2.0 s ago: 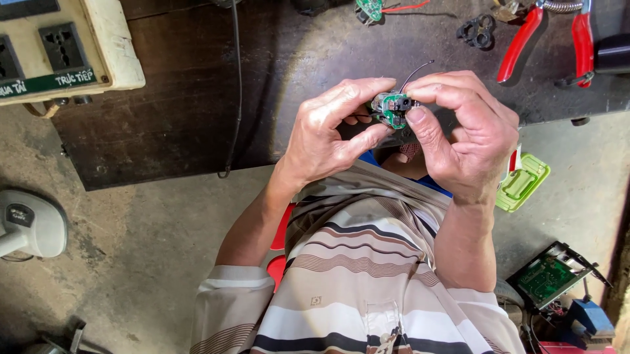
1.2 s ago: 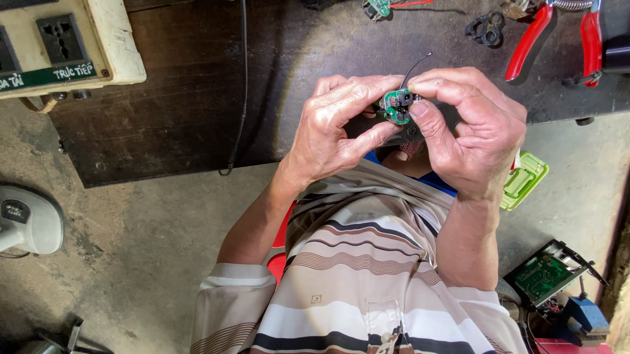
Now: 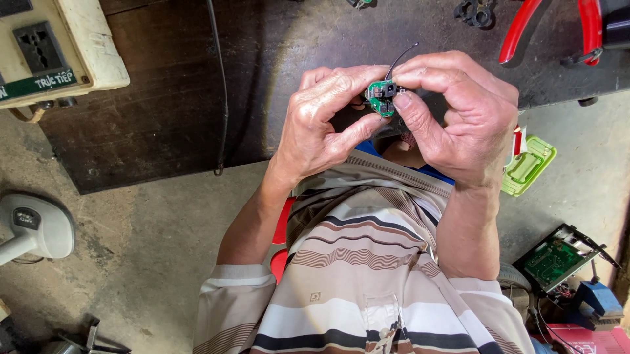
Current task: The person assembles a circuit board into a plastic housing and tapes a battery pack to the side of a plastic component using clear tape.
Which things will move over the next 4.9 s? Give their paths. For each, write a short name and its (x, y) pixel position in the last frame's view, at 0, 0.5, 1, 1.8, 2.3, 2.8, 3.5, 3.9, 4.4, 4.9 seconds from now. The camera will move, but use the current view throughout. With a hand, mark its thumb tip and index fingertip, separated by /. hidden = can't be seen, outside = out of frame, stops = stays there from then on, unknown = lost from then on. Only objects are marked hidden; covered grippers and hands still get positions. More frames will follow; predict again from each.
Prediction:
green circuit board with black and blue wires: (384, 96) (384, 97) (385, 98) (386, 97) (394, 93) (408, 116) (402, 124) (403, 123) (404, 122) (412, 101)
green three-cell battery pack: (368, 97) (369, 96) (371, 98) (372, 97) (376, 97) (382, 94) (390, 92) (391, 92) (381, 97) (382, 100)
left hand: (387, 116)/(385, 77) (387, 117)/(384, 78) (389, 114)/(384, 81) (389, 115)/(385, 81) (386, 118)/(385, 81) (365, 92)/(364, 94) (374, 92)/(374, 92) (368, 92)/(375, 92) (387, 116)/(381, 75) (383, 115)/(383, 77)
right hand: (398, 87)/(400, 78) (399, 89)/(398, 79) (398, 89)/(396, 76) (376, 109)/(387, 76) (381, 96)/(401, 65) (403, 125)/(414, 91) (396, 132)/(401, 98) (397, 133)/(404, 98) (400, 130)/(405, 96) (404, 112)/(425, 87)

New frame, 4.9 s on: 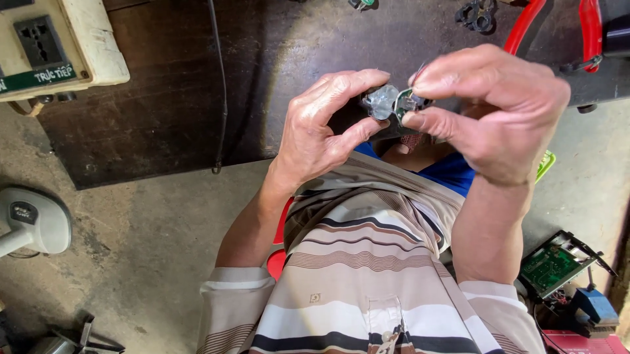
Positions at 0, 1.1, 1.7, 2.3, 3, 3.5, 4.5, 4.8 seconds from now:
green circuit board with black and blue wires: (409, 104) (384, 101) (382, 99) (383, 100) (386, 99) (388, 100) (388, 96) (388, 92)
green three-cell battery pack: (380, 102) (370, 105) (368, 106) (368, 106) (367, 105) (368, 106) (363, 105) (375, 109)
left hand: (381, 117)/(382, 79) (379, 118)/(359, 96) (377, 116)/(359, 97) (377, 115)/(362, 90) (385, 120)/(375, 78) (386, 122)/(377, 78) (379, 119)/(377, 75) (375, 115)/(378, 99)
right hand: (401, 114)/(423, 91) (378, 95)/(391, 78) (376, 90)/(388, 80) (374, 92)/(389, 78) (375, 98)/(393, 80) (379, 96)/(394, 82) (382, 90)/(396, 81) (382, 91)/(394, 81)

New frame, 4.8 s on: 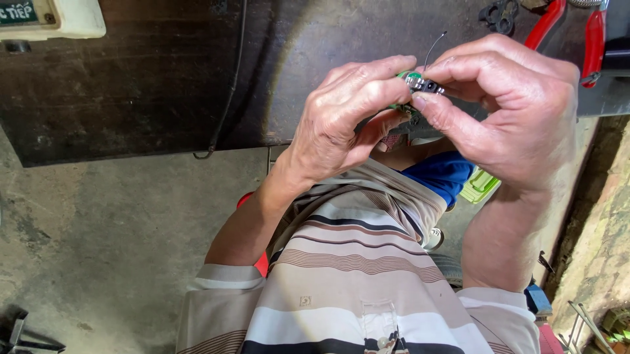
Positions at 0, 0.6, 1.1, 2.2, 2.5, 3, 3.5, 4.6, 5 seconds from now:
green circuit board with black and blue wires: (419, 86) (413, 90) (402, 86) (392, 64) (383, 80) (432, 81) (444, 17) (436, 18) (436, 18)
green three-cell battery pack: (403, 103) (412, 107) (414, 112) (443, 92) (427, 96) (388, 92) (420, 90) (428, 84) (421, 91)
left hand: (401, 110)/(408, 93) (406, 110)/(406, 99) (415, 107)/(415, 102) (427, 99)/(434, 59) (408, 116)/(401, 76) (396, 115)/(371, 61) (418, 110)/(430, 83) (429, 106)/(436, 95) (412, 112)/(427, 107)
right hand: (413, 84)/(429, 74) (423, 85)/(435, 77) (425, 85)/(432, 76) (458, 106)/(465, 104) (452, 124)/(491, 94) (457, 93)/(488, 55) (433, 22)/outside (551, 124)/(556, 121) outside

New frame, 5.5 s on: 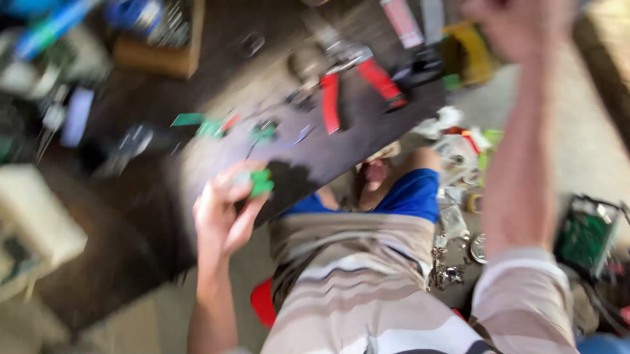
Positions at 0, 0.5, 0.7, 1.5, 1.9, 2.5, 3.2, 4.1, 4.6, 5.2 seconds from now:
green three-cell battery pack: (253, 182) (221, 190) (218, 191) (218, 196) (216, 195) (216, 194) (214, 195) (213, 195) (212, 197) (208, 198)
left hand: (263, 197)/(242, 198) (232, 197)/(215, 180) (229, 200)/(214, 184) (231, 201)/(221, 185) (230, 200)/(222, 183) (231, 200)/(223, 184) (229, 201)/(222, 184) (228, 203)/(223, 191) (225, 205)/(219, 197) (220, 205)/(215, 187)

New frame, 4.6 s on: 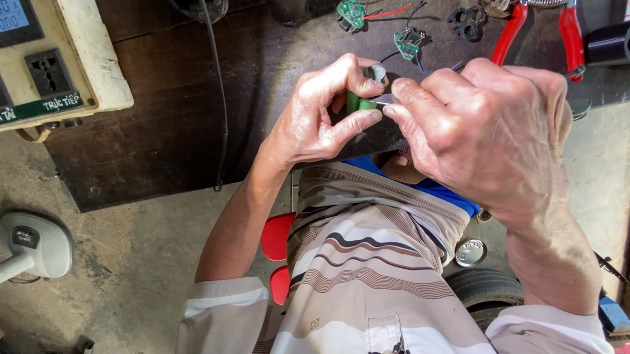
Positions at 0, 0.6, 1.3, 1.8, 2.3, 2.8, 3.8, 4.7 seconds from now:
green three-cell battery pack: (363, 95) (364, 95) (369, 94) (369, 96) (365, 103) (362, 106) (363, 105) (369, 112)
silver utility knife: (388, 99) (395, 95) (421, 87) (417, 89) (416, 95) (419, 94) (418, 101) (417, 128)
left hand: (379, 113)/(369, 99) (381, 109)/(377, 85) (386, 103)/(367, 83) (384, 105)/(363, 84) (383, 114)/(365, 99) (382, 117)/(363, 102) (381, 121)/(363, 108) (378, 133)/(366, 126)
right hand: (393, 99)/(402, 79) (404, 92)/(412, 92) (392, 80)/(398, 60) (377, 84)/(382, 73) (382, 90)/(391, 83) (384, 88)/(388, 88) (384, 97)/(388, 104) (382, 119)/(387, 122)

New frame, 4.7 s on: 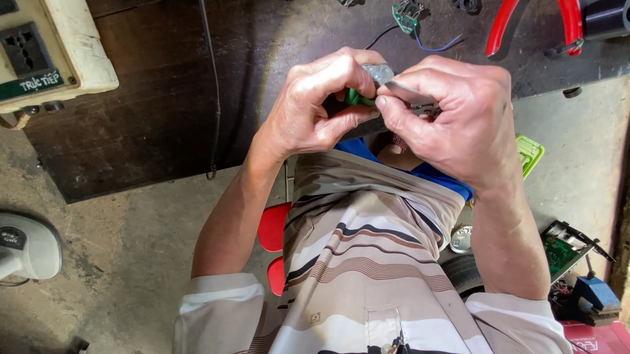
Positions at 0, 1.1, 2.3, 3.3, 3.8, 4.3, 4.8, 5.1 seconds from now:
green circuit board with black and blue wires: (408, 15) (408, 15) (408, 15) (408, 15) (408, 15) (407, 21) (415, 98) (382, 105)
green three-cell battery pack: (369, 86) (374, 104) (368, 107) (365, 105) (373, 107) (372, 106) (374, 106) (365, 108)
silver utility knife: (418, 101) hidden (601, 5) stops
left hand: (378, 108)/(366, 100) (378, 123)/(383, 85) (368, 119)/(379, 77) (369, 118)/(380, 76) (366, 122)/(381, 92) (372, 123)/(380, 88) (377, 128)/(382, 84) (370, 134)/(372, 76)
right hand: (383, 93)/(388, 96) outside (375, 101)/(382, 88) (370, 107)/(375, 99) (454, 18)/(448, 13) (416, 6)/outside (429, 94)/(432, 74) (389, 102)/(401, 90)

